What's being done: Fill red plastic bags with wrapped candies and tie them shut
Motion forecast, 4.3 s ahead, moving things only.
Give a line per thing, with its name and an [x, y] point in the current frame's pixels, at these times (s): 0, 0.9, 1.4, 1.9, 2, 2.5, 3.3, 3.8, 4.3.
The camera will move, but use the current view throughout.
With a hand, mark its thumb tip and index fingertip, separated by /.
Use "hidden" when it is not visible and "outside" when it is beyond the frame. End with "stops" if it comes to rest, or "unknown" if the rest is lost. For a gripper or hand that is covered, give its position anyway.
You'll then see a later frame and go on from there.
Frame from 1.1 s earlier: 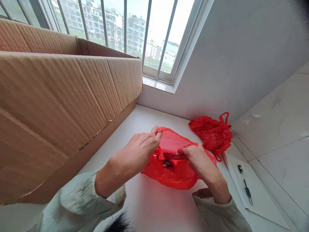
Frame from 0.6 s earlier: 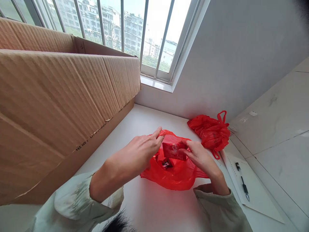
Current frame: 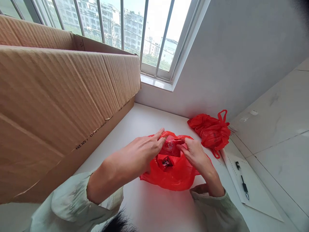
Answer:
small red and gold wrapped candy: hidden [157, 162] [157, 162] [159, 153] [160, 152] [162, 144] [168, 145] [169, 145] [172, 139]
left hand: [141, 160]/[166, 141] [142, 166]/[163, 143] [140, 173]/[165, 147] [138, 165]/[160, 146] [141, 161]/[160, 143] [143, 153]/[159, 146] [159, 140]/[158, 148] [162, 141]/[160, 149] [158, 138]/[157, 142]
right hand: [181, 145]/[175, 144] [173, 151]/[164, 147] [173, 156]/[168, 155] [156, 163]/[157, 161] [160, 160]/[160, 157] [168, 148]/[166, 148] [166, 149]/[168, 147] [165, 150]/[163, 145] [171, 142]/[173, 142]

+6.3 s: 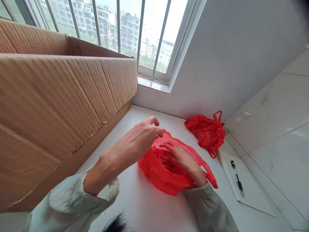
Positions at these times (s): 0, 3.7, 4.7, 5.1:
red plastic bag: [170, 166] [175, 162] [195, 181] [186, 181]
left hand: [153, 135]/[153, 145] [153, 180]/[168, 126] [195, 168]/[183, 173] unknown

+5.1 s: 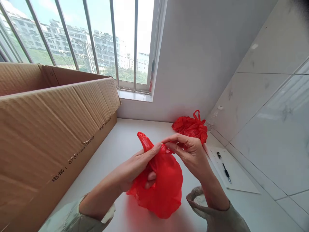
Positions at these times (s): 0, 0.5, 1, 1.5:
red plastic bag: [158, 181] [150, 181] [152, 191] [154, 170]
right hand: [166, 144]/[161, 144] [169, 157]/[166, 153] [156, 155]/[148, 151] [176, 136]/[175, 142]

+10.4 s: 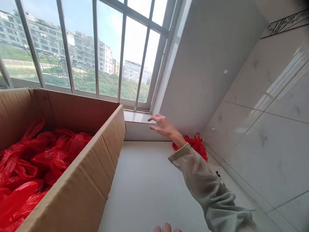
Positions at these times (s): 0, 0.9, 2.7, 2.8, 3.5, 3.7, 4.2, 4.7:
red plastic bag: hidden [171, 174] [178, 185] [179, 188] [182, 198] [185, 199] [175, 208] [179, 208]
right hand: [152, 127]/[149, 122] [182, 159]/[176, 155] [199, 163]/[195, 156] [201, 164]/[197, 154] [184, 191]/[185, 188] [184, 214]/[181, 192] outside/[176, 213] [191, 203]/[184, 201]

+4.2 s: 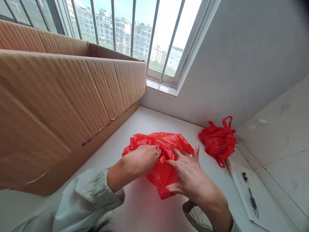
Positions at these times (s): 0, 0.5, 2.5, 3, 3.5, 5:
red plastic bag: [162, 160] [165, 161] [161, 167] [177, 135] [175, 151] [175, 141]
left hand: [150, 158]/[152, 168] [144, 161]/[144, 170] [144, 153]/[148, 162] [157, 139]/[136, 144] [159, 128]/[156, 97] [160, 97]/[162, 115]
right hand: [164, 184]/[162, 165] [180, 165]/[174, 162] [180, 160]/[174, 162] [206, 136]/[207, 124] [237, 141]/[240, 127] [249, 131]/[253, 127]

